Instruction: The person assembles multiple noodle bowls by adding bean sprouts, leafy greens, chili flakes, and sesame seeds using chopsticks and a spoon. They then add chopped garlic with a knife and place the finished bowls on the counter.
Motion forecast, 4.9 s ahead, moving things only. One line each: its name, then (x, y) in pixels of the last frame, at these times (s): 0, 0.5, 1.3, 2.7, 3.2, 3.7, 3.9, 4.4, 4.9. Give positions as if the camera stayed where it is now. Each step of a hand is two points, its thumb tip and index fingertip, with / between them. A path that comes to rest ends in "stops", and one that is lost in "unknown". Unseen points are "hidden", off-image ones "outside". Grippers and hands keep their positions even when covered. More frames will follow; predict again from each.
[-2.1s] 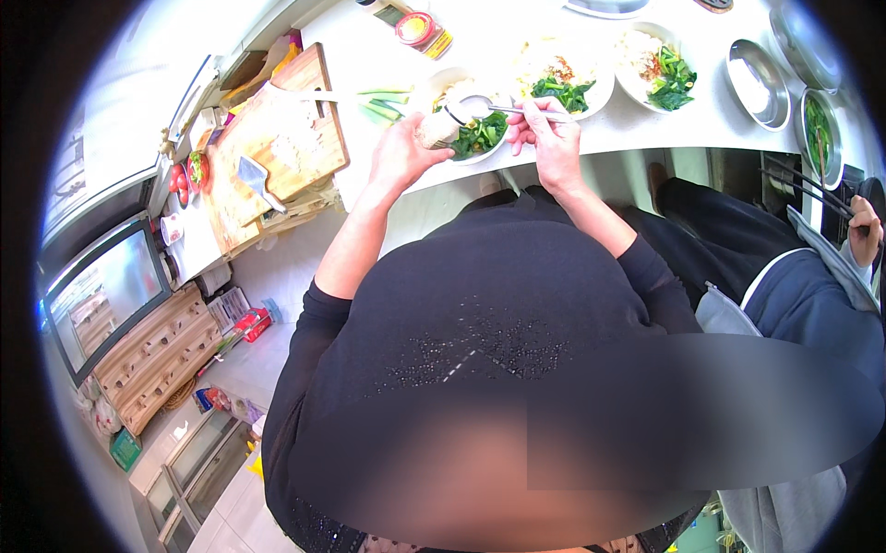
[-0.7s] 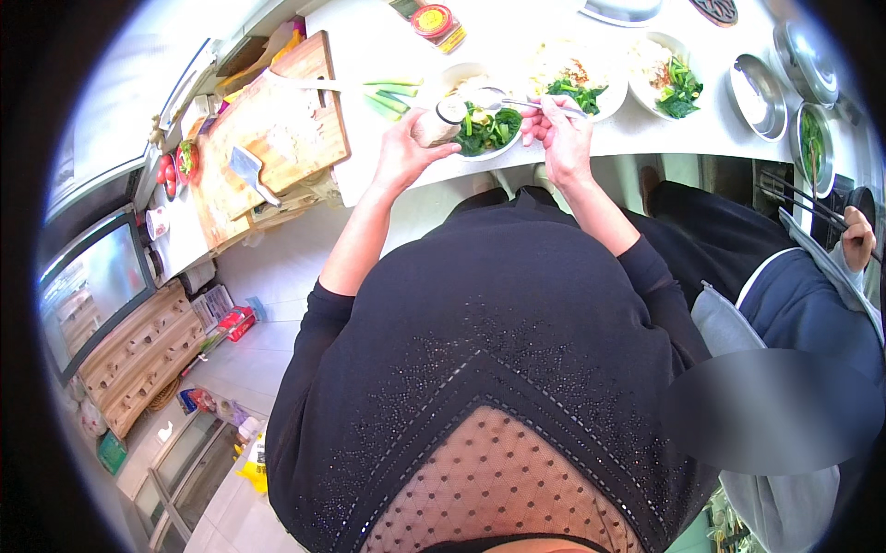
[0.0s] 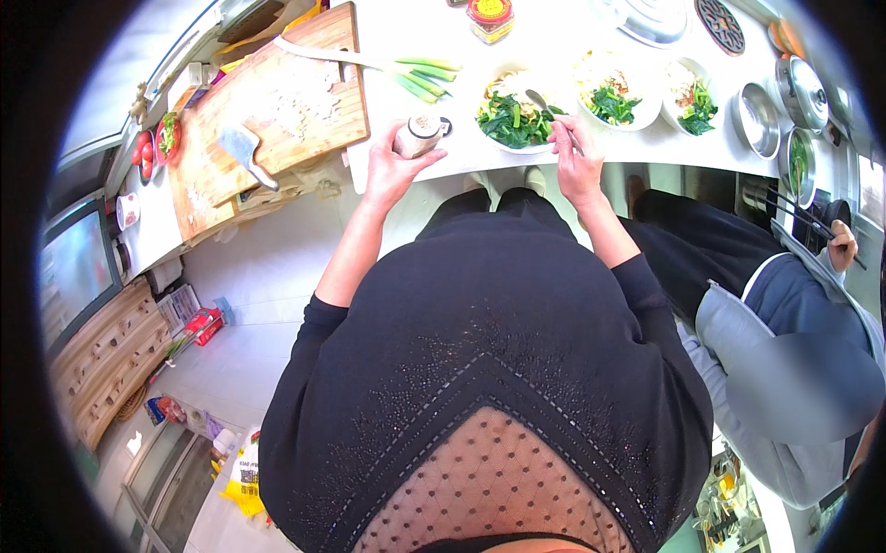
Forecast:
small glass seasoning jar: (418, 134) (384, 130) (389, 10) (392, 2) stops
metal spoon: (551, 115) (527, 85) (443, 20) (426, 12) stops
steel cleaver: (242, 149) (242, 149) (242, 149) (222, 161) (322, 114) (326, 122) (326, 120) (308, 117) (320, 103)
left hand: (445, 153)/(421, 126) (414, 136)/(394, 117) (409, 26)/(394, 4) (274, 194)/(267, 191) (288, 150)/(276, 140) (287, 125)/(277, 112) (286, 117)/(278, 105) (264, 109)/(281, 91) (255, 99)/(281, 71)
right hand: (557, 126)/(554, 119) (543, 93)/(539, 88) (437, 21)/(443, 16) (239, 191)/(251, 173) (340, 143)/(346, 153) (346, 147)/(353, 158) (345, 142)/(350, 155) (313, 141)/(318, 151) (322, 134)/(325, 145)

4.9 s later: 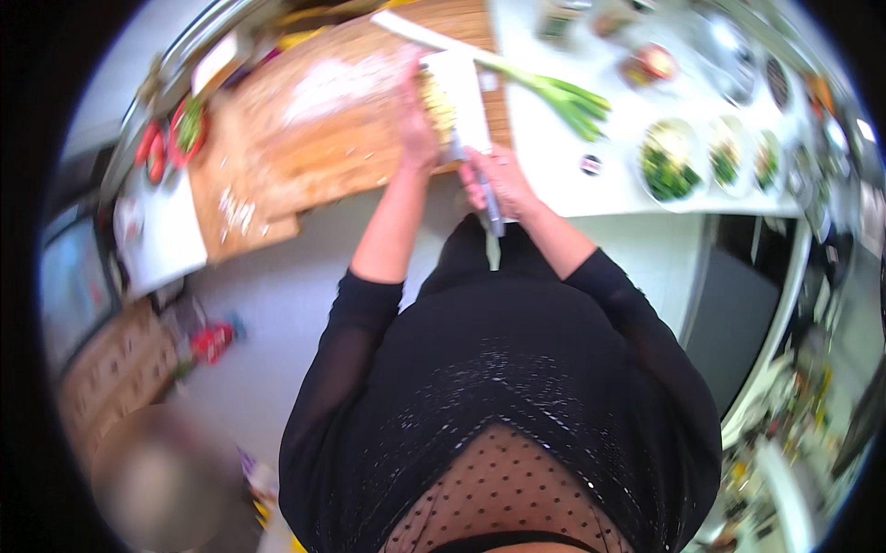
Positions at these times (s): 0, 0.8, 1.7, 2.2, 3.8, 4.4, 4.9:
steel cleaver: (461, 111) (696, 202) (710, 213) (703, 211) (748, 203) (752, 208) (764, 216)
pile of chopped garlic: (438, 104) (718, 209) (731, 217) (721, 215) (772, 212) (770, 212) (774, 220)
left hand: (388, 86)/(415, 56) (686, 145)/(689, 126) (661, 169)/(703, 192) (654, 155)/(695, 176) (711, 175)/(746, 203) (704, 168)/(743, 187) (700, 181)/(742, 178)
right hand: (465, 151)/(467, 164) (691, 236)/(682, 241) (707, 244)/(702, 250) (703, 242)/(697, 249) (744, 230)/(737, 233) (748, 234)/(744, 241) (759, 244)/(753, 249)

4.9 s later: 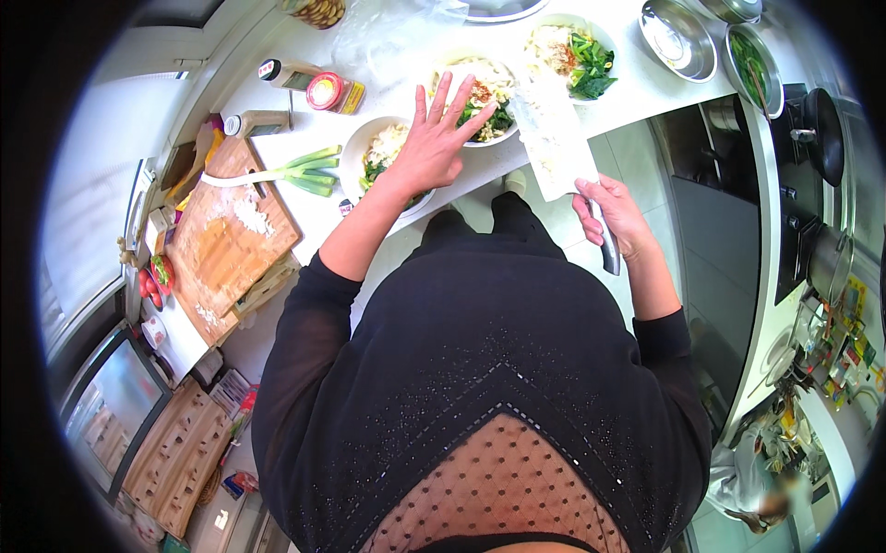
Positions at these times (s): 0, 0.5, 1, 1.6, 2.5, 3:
steel cleaver: (555, 141) (535, 146) (547, 150) (617, 81) (638, 87) (622, 77)
pile of chopped garlic: (544, 145) (523, 148) (544, 172) (604, 85) (634, 80) (617, 70)
left hand: (453, 154)/(502, 113) (478, 177)/(536, 122) (472, 159)/(497, 89) (598, 155)/(614, 110) (565, 81)/(570, 66) (562, 85)/(572, 70)
right hand: (580, 181)/(576, 191) (559, 178)/(560, 189) (578, 188)/(578, 199) (619, 117)/(609, 124) (641, 125)/(627, 137) (623, 116)/(611, 129)

